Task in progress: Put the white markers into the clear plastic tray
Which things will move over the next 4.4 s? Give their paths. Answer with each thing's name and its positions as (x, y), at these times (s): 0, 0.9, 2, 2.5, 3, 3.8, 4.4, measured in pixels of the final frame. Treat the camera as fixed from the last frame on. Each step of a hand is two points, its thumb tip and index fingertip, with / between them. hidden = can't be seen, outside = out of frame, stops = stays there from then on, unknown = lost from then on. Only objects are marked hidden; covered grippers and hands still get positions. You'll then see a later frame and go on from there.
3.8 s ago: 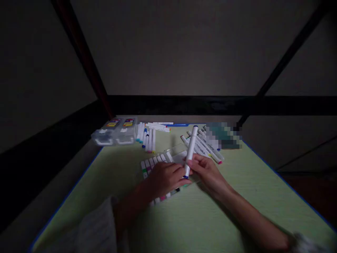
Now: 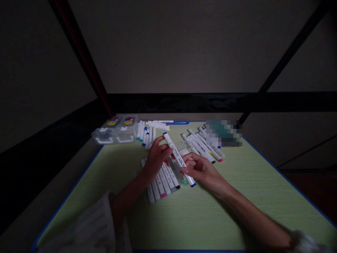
left hand: (175, 149)/(169, 137) (173, 150)/(165, 137) (165, 153)/(166, 142) (166, 155)/(167, 143) (166, 156)/(168, 144) stops
right hand: (182, 169)/(183, 165) (193, 182)/(185, 172) (193, 184)/(181, 180) stops

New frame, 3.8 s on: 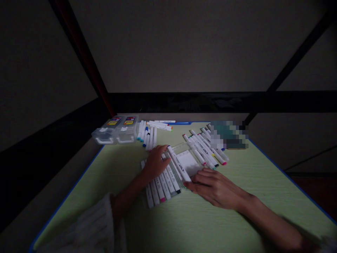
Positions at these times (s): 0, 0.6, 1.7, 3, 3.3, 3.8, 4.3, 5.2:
white marker with blue ends: (180, 165) (180, 164) (181, 168) (180, 170) (178, 170) (176, 172) (175, 173) (177, 170)
left hand: (167, 159)/(168, 147) (167, 159)/(170, 146) (167, 157)/(172, 147) (166, 158)/(172, 148) (163, 159)/(169, 150) (160, 161)/(166, 152) (159, 158)/(164, 154) (158, 156)/(163, 151)
right hand: (194, 190)/(183, 185) (194, 190)/(184, 183) (193, 191)/(184, 180) (189, 195)/(182, 183) (188, 195)/(181, 184) (188, 196)/(181, 186) (188, 197)/(181, 187) (189, 189)/(185, 189)

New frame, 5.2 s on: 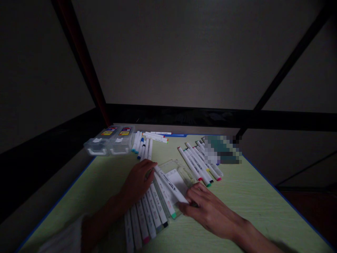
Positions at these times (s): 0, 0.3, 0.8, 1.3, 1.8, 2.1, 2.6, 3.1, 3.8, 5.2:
white marker with blue ends: (172, 186) (173, 184) (178, 175) (193, 161) (195, 160) stops
left hand: (152, 170)/(158, 165) (152, 170)/(158, 163) (151, 170)/(158, 162) (153, 172)/(158, 170) (154, 173)/(158, 173) (154, 173)/(158, 173) (154, 174)/(159, 174) (154, 173)/(158, 174) (155, 175)/(159, 176) (149, 163)/(153, 162)
right hand: (184, 208)/(180, 208) (184, 207)/(186, 210) (190, 198)/(188, 201) (201, 185)/(196, 186) (202, 182)/(197, 185) (204, 179)/(193, 172) (207, 177)/(201, 168) (206, 178)/(202, 170) (199, 184)/(194, 183) (193, 190)/(190, 190)

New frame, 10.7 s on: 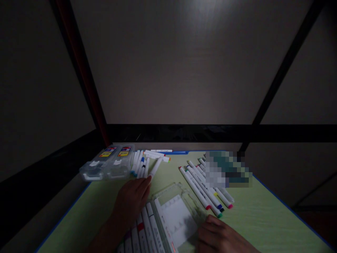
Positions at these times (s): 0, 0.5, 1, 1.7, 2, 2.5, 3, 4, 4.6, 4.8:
white marker with yellow ends: (155, 169) (158, 170) (163, 174) (168, 186) (171, 195) (174, 205) (175, 213) (173, 217) stops
left hand: (148, 186)/(153, 179) (147, 181)/(147, 175) (146, 178)/(147, 177) (148, 179)/(149, 189) (149, 180)/(148, 192) (152, 183)/(149, 198) (155, 185)/(155, 197) (157, 189)/(153, 192) (157, 192)/(159, 189) (157, 191)/(159, 187)

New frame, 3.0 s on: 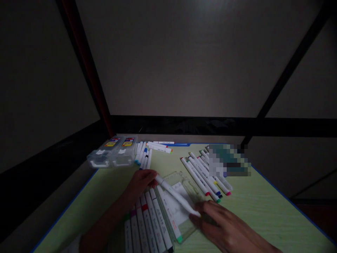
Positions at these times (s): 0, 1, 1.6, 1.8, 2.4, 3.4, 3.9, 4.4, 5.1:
white marker with yellow ends: (176, 196) (174, 200) (175, 199) (175, 198) (176, 201) (175, 203) (175, 204) stops
left hand: (158, 172)/(157, 182) (159, 175)/(156, 179) (160, 178)/(161, 176) (160, 178)/(161, 175) (159, 179)/(162, 173) (160, 182)/(162, 175) (161, 183)/(164, 176) (161, 183)/(164, 177) (161, 182)/(163, 180)
right hand: (203, 226)/(191, 220) (200, 239)/(189, 232) (196, 239)/(186, 231) (194, 236)/(186, 226) (191, 240)/(182, 220) (191, 236)/(179, 227) (186, 246)/(179, 228) (185, 250)/(178, 229) (186, 251)/(178, 230)

